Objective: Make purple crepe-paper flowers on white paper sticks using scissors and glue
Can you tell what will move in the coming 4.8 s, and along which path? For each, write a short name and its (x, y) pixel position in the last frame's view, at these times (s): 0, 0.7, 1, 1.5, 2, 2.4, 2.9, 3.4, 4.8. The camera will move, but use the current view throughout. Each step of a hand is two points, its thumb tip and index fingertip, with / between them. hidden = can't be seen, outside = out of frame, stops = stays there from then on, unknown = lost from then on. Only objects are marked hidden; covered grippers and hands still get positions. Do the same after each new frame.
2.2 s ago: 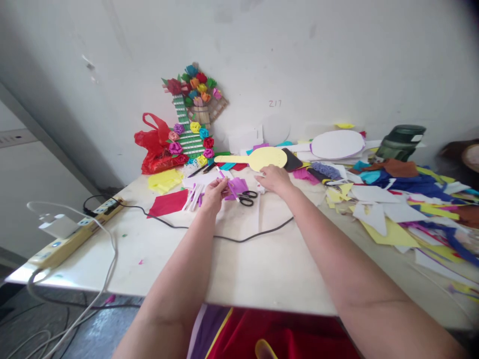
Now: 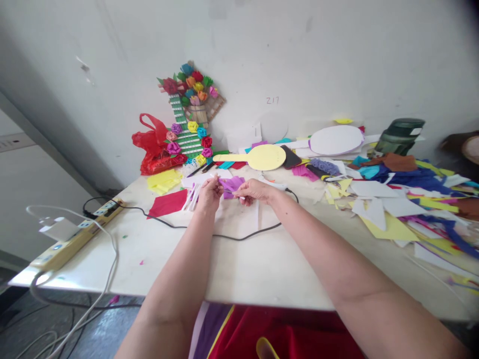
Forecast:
black-handled scissors: (243, 199) (243, 199) (243, 199) (243, 199) (243, 199) (239, 197) (240, 196) (244, 195) (251, 180)
purple-wrapped paper stick: (227, 189) (226, 184) (226, 178) (218, 179) (214, 178) (216, 177) (218, 176) (213, 176) (223, 179)
left hand: (219, 176)/(217, 180) (229, 178)/(229, 185) (229, 177)/(230, 181) (221, 176)/(223, 179) (216, 176)/(217, 179) (218, 176)/(218, 181) (218, 175)/(218, 182) (213, 174)/(215, 179) (223, 177)/(224, 183)
right hand: (232, 195)/(238, 199) (231, 191)/(237, 198) (231, 192)/(238, 198) (242, 191)/(246, 194) (245, 189)/(246, 190) (247, 198)/(242, 193) (250, 198)/(244, 192) (247, 197)/(242, 192) (252, 179)/(250, 180)

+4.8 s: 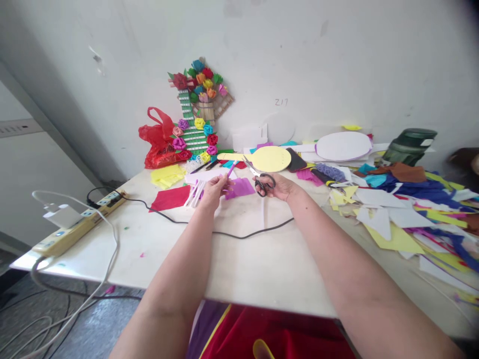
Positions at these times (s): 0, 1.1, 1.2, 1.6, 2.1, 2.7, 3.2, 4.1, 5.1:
purple-wrapped paper stick: (228, 177) (234, 179) (234, 179) (234, 179) (234, 179) (233, 179) (232, 179) (236, 186) (234, 181)
left hand: (228, 175)/(229, 182) (233, 178)/(231, 185) (233, 179)/(231, 185) (234, 178)/(231, 186) (234, 178)/(232, 186) (233, 179)/(232, 186) (232, 179)/(231, 185) (242, 189)/(240, 188) (229, 175)/(230, 174)
right hand: (257, 179)/(255, 180) (249, 182)/(257, 189) (249, 182)/(258, 189) (248, 182)/(257, 188) (248, 181)/(258, 189) (248, 182)/(258, 188) (245, 185)/(256, 188) (249, 179)/(252, 176) (238, 183)/(244, 176)

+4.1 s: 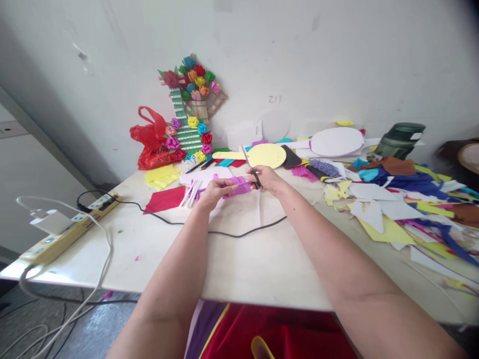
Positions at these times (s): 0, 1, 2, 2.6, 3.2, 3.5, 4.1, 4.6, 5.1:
black-handled scissors: (253, 173) (245, 177) (252, 183) (250, 185) stops
purple-wrapped paper stick: (231, 184) (229, 180) (223, 192) (225, 191) stops
left hand: (237, 188)/(235, 187) (224, 174)/(225, 173) (232, 180)/(232, 183) stops
right hand: (244, 178)/(247, 175) (233, 182)/(238, 175) (245, 184)/(252, 190) (241, 189)/(250, 192) (240, 190)/(249, 191) stops

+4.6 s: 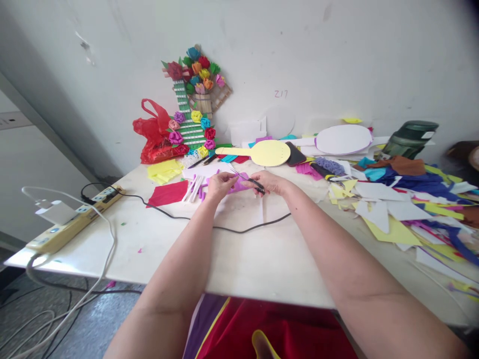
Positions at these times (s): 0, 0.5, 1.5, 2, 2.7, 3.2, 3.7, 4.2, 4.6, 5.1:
black-handled scissors: (251, 181) (251, 181) (254, 179) (256, 184) (256, 182) (256, 182) (252, 179) (254, 179) (262, 173) (271, 165)
purple-wrapped paper stick: (230, 183) (229, 183) (226, 188) (210, 179) hidden hidden hidden hidden (205, 199) (205, 199)
white paper stick: hidden hidden hidden hidden hidden hidden (218, 172) (215, 167) (248, 190) (252, 193)
left hand: (238, 177)/(236, 179) (238, 177)/(236, 180) (235, 174)/(233, 176) (206, 162)/(208, 166) (209, 181)/(205, 178) (202, 177)/(200, 173) (226, 172)/(225, 170) (228, 171)/(228, 172) (254, 193)/(254, 192) (254, 194)/(256, 195)
right hand: (242, 185)/(251, 188) (241, 185)/(250, 188) (244, 182)/(250, 182) (247, 189)/(255, 191) (244, 187)/(253, 190) (244, 187)/(253, 190) (248, 189)/(251, 180) (255, 184)/(256, 178) (258, 179)/(263, 173) (266, 174)/(273, 170)

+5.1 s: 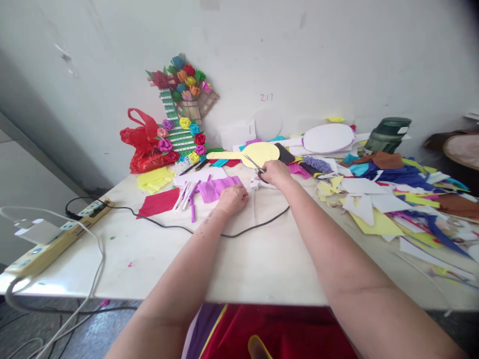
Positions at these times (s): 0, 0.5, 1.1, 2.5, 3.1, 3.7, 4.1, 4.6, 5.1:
black-handled scissors: (258, 169) (277, 175) (267, 178) (271, 180) stops
white paper stick: (243, 196) (240, 190) (239, 189) (235, 193) (225, 177) (214, 181) (231, 184) (226, 184) (223, 184)
left hand: (246, 197)/(248, 198) (245, 191)/(245, 191) (247, 190)/(244, 190) (236, 184)/(243, 179) (224, 176)/(223, 184) (214, 173)/(218, 176) (236, 183)/(236, 193) (224, 180)/(221, 186) (226, 179)/(228, 185)
right hand: (256, 177)/(263, 173) (275, 180)/(279, 176) (268, 178)/(272, 172) (251, 164)/(249, 165) (309, 152)/(306, 151) (246, 170)/(246, 176) (238, 178)/(240, 182) (235, 188)/(234, 188) (229, 185)/(225, 184)

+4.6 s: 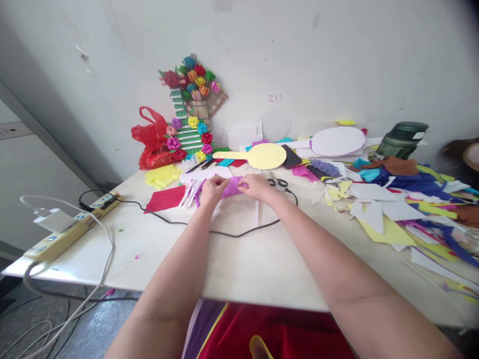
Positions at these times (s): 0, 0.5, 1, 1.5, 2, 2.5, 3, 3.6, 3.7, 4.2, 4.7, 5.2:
purple crepe paper sheet: (230, 187) (230, 187) (230, 187) (230, 187) (230, 187) (230, 187) (226, 186) (241, 200) (241, 200) (240, 188) (236, 184) (236, 190)
left hand: (230, 179)/(227, 185) (232, 178)/(233, 184) (234, 180)/(229, 187) (236, 181)/(227, 184) (202, 178)/(201, 185) (207, 189)/(203, 189) (211, 189)/(208, 190) (225, 186)/(221, 186) (226, 184)/(223, 185) (229, 179)/(230, 179) (232, 185)/(233, 185) (238, 191)/(235, 194)
right hand: (240, 188)/(239, 188) (234, 184)/(230, 183) (235, 178)/(232, 182) (236, 178)/(240, 182) (234, 178)/(243, 181) (230, 200)/(229, 204) (237, 179)/(244, 187) (235, 176)/(241, 182) (234, 179)/(242, 183) (244, 165)/(247, 170) stops

